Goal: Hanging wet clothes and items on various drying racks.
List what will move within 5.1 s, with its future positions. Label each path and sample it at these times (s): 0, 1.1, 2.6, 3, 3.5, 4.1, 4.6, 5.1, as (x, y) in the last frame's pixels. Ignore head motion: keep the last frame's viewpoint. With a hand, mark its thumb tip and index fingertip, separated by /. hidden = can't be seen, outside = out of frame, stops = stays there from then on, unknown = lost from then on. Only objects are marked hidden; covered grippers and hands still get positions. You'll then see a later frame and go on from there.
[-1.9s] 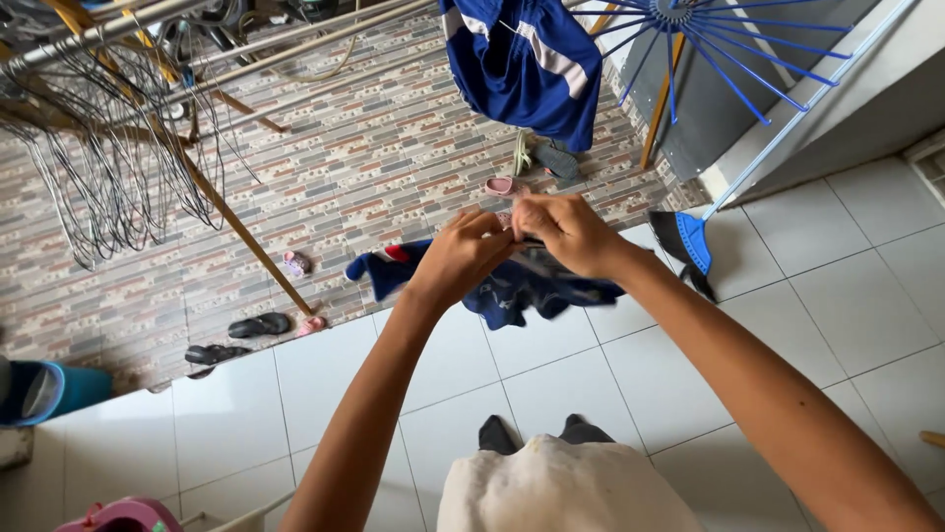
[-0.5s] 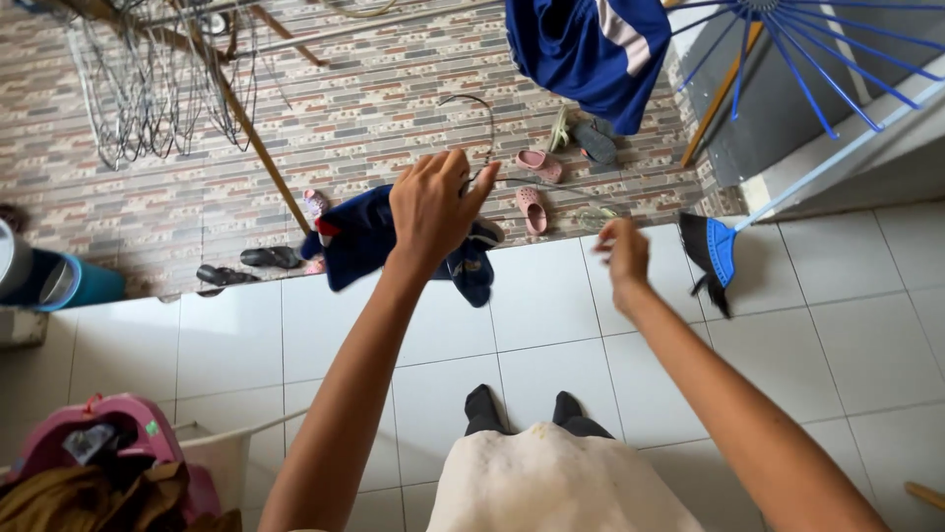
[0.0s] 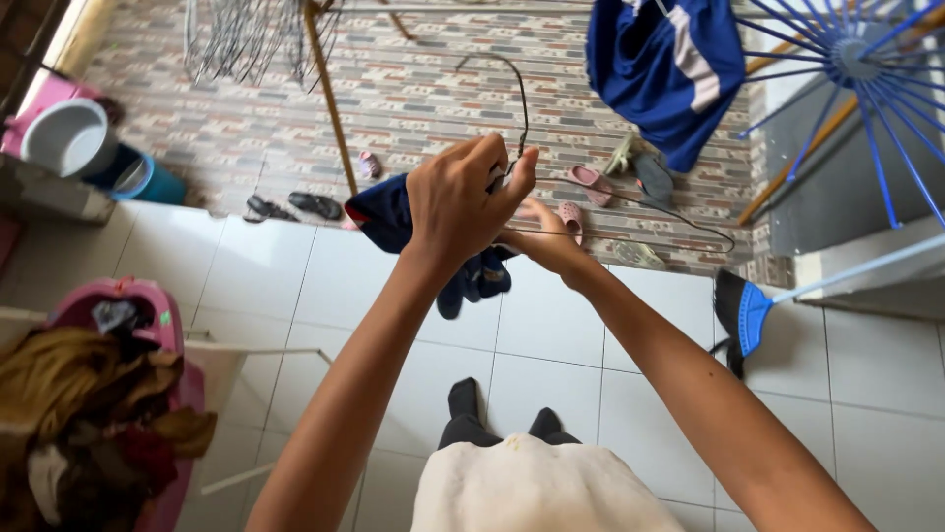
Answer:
blue jersey with white collar: (436, 244) (517, 232) (563, 238) (535, 250) (486, 229) (477, 193) (494, 186) (582, 119)
thin wire hanger: (529, 180) (496, 163) hidden hidden hidden hidden (545, 149) (594, 73)
left hand: (534, 152)/(492, 183) (501, 165)/(469, 185) (539, 204)/(526, 198) (548, 219)/(550, 184) (439, 194)/(418, 189) (468, 173)/(466, 170) (469, 149)/(468, 139) (537, 65)/(536, 52)
right hand: (500, 228)/(518, 196) (641, 214)/(631, 221) (623, 190)/(621, 218) (622, 153)/(621, 216) (599, 117)/(604, 181) (560, 91)/(509, 141) (585, 189)/(592, 165) (618, 111)/(617, 102)

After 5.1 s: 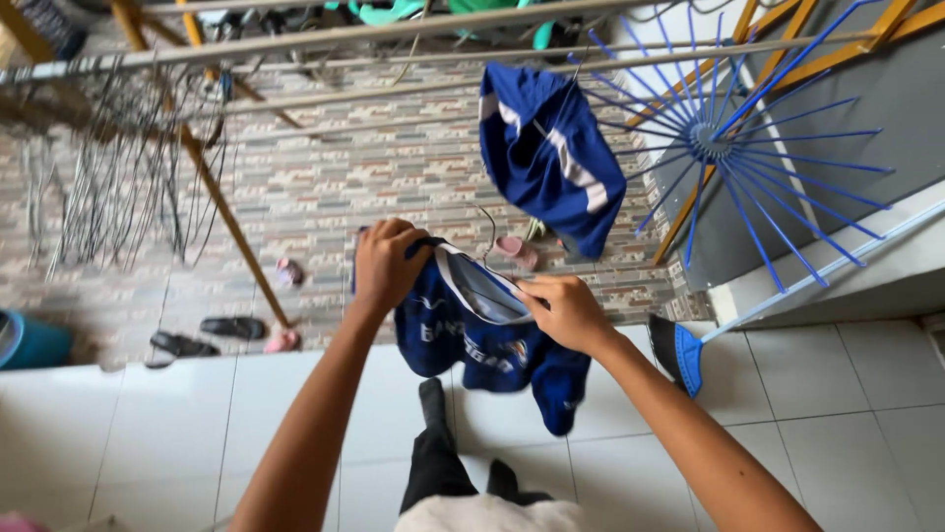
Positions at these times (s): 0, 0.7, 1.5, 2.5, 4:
blue jersey with white collar: (484, 332) (482, 147) (475, 139) (405, 260) hidden
thin wire hanger: (487, 254) (509, 122) hidden hidden hidden
left hand: (429, 248)/(426, 236) (468, 108)/(469, 98) (453, 138)/(445, 103) outside/(163, 512) outside
right hand: (519, 294)/(517, 283) (527, 157)/(529, 150) (538, 158)/(548, 137) (279, 461)/(251, 414) outside

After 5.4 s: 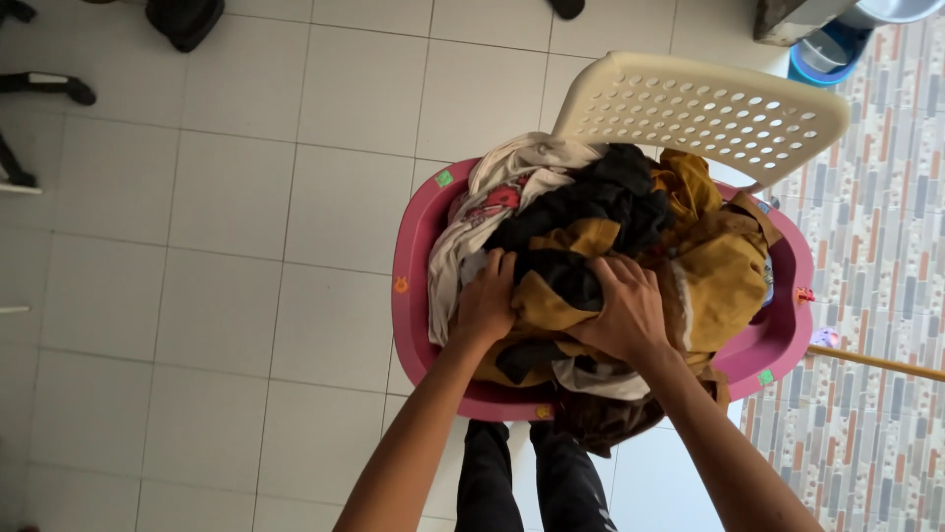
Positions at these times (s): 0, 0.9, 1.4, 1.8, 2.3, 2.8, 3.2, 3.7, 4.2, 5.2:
purple floral shorts: hidden (508, 268) (494, 265) (502, 277) (585, 339) (648, 282) (795, 333) (709, 301) (708, 307) (916, 435)
black garment: (583, 219) (612, 256) (598, 253) (607, 245) (584, 325) stops
mustard-brown garment: (554, 303) (581, 363) (560, 347) (561, 357) (586, 343) stops
small white cloth: hidden (490, 290) (494, 312) (498, 334) (545, 403) (697, 358) (739, 277) (715, 240) (817, 437) (817, 437)
small pink garment: hidden hidden hidden hidden hidden (542, 288) (600, 301) (646, 269) (540, 231) (597, 372)
left hand: (508, 302)/(512, 255) (550, 275)/(552, 293) (491, 277)/(480, 262) (502, 276)/(494, 275) (599, 281)/(582, 304) (589, 195)/(542, 232) (519, 164)/(530, 186) (642, 287)/(642, 229) (511, 247)/(509, 221) (799, 303)/(756, 293)
right hand: (562, 320)/(594, 260) (608, 307)/(608, 274) (628, 285)/(642, 283) (614, 293)/(633, 274) (609, 329)/(613, 345) (772, 291)/(727, 299) outside/(923, 290) (752, 296)/(777, 259) (742, 336)/(777, 317) outside

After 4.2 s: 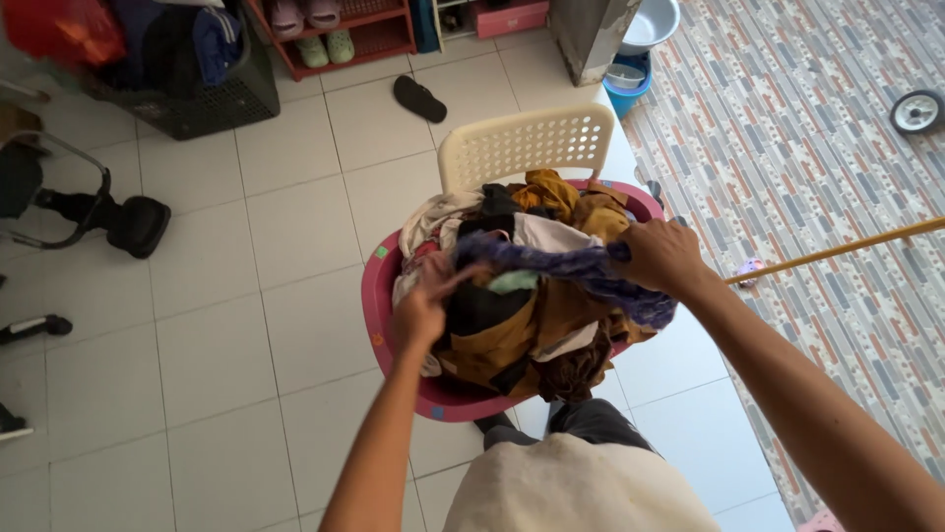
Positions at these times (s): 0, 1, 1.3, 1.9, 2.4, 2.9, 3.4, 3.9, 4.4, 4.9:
purple floral shorts: (579, 269) (695, 273) (742, 299) (687, 258) (868, 401) outside outside outside outside outside
small pink garment: (443, 275) (506, 338) hidden hidden hidden hidden hidden hidden hidden hidden
left hand: (431, 298)/(422, 280) (589, 231)/(573, 239) (645, 225)/(620, 244) (626, 237)/(599, 174) (667, 345)/(695, 282) outside outside outside outside outside
right hand: (607, 276)/(623, 253) (778, 271)/(765, 191) (834, 265)/(807, 242) (815, 237)/(797, 234) outside outside outside outside outside outside

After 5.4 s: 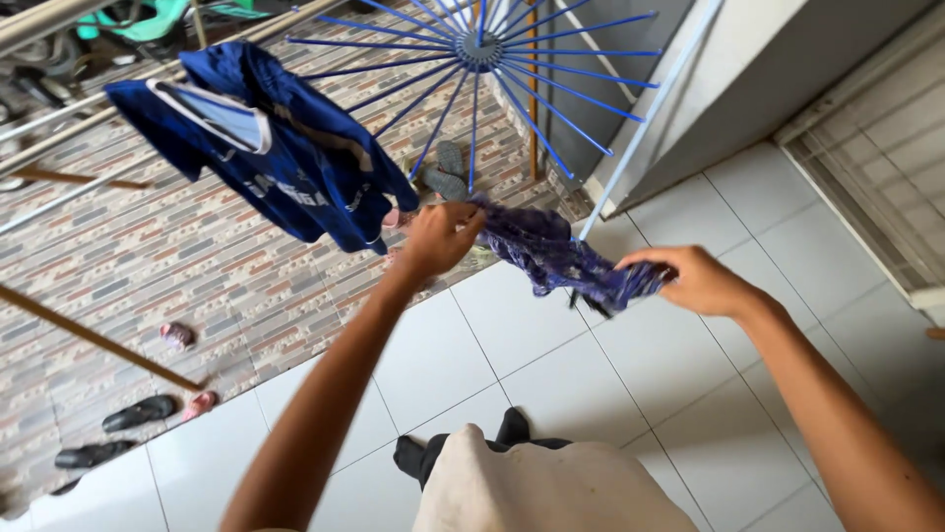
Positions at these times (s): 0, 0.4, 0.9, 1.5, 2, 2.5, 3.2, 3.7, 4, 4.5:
purple floral shorts: (558, 259) (423, 261) (391, 295) (342, 360) (378, 311) (436, 359) (560, 395) (503, 481) (480, 471) (511, 357)
left hand: (476, 227)/(474, 235) (510, 232)/(510, 220) (270, 272)/(280, 270) (267, 342)/(285, 328) (294, 366)/(300, 363) (337, 383)/(357, 364) (443, 391)/(454, 380) (449, 419)/(456, 427) (456, 408)/(470, 395) (483, 305)/(496, 292)
right hand: (662, 284)/(622, 263) (521, 267)/(520, 240) (485, 286)/(483, 266) (417, 338)/(404, 323) (475, 362)/(461, 332) (544, 387)/(532, 327) (662, 438)/(679, 383) (602, 477)/(600, 474) (567, 459)/(552, 441) (543, 411)/(519, 386)

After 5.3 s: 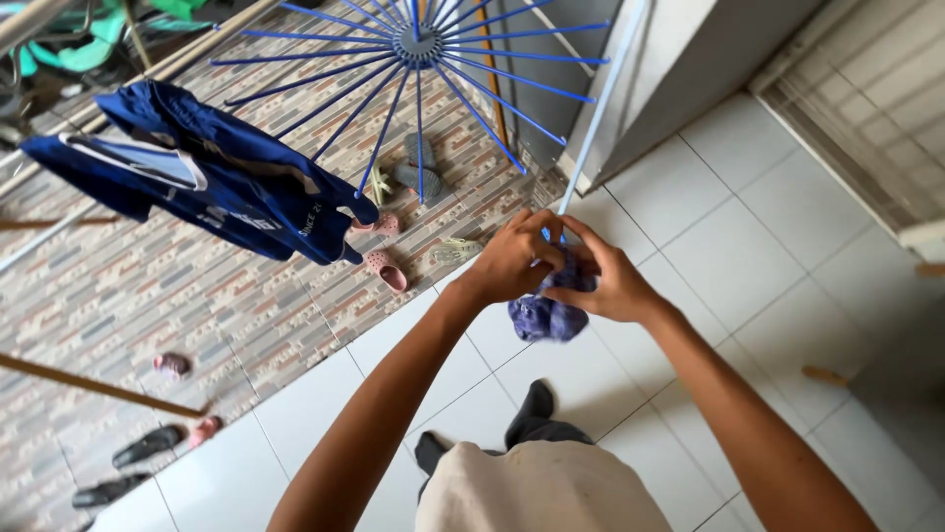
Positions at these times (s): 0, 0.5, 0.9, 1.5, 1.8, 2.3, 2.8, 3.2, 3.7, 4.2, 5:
purple floral shorts: (549, 303) (568, 285) (553, 229) (541, 209) (502, 151) (451, 113) (449, 104) (436, 129) (450, 120) (414, 54) (413, 80)
left hand: (550, 272)/(561, 274) (552, 234)/(558, 248) (541, 234)/(525, 239) (525, 165)/(535, 191) (482, 115)/(495, 140) (421, 75)/(448, 95) (415, 85)/(432, 104) (450, 106)/(452, 123) (441, 90)/(444, 111) (419, 59)/(395, 59) (456, 94)/(455, 120)
right hand: (550, 297)/(558, 217) (586, 263)/(573, 250) (587, 246)/(592, 234) (553, 189)/(579, 207) (501, 106)/(506, 130) (440, 56)/(440, 81) (428, 40)/(429, 59) (464, 112)/(480, 110) (452, 92)/(458, 95) (405, 39)/(408, 40) (403, 59)/(394, 38)

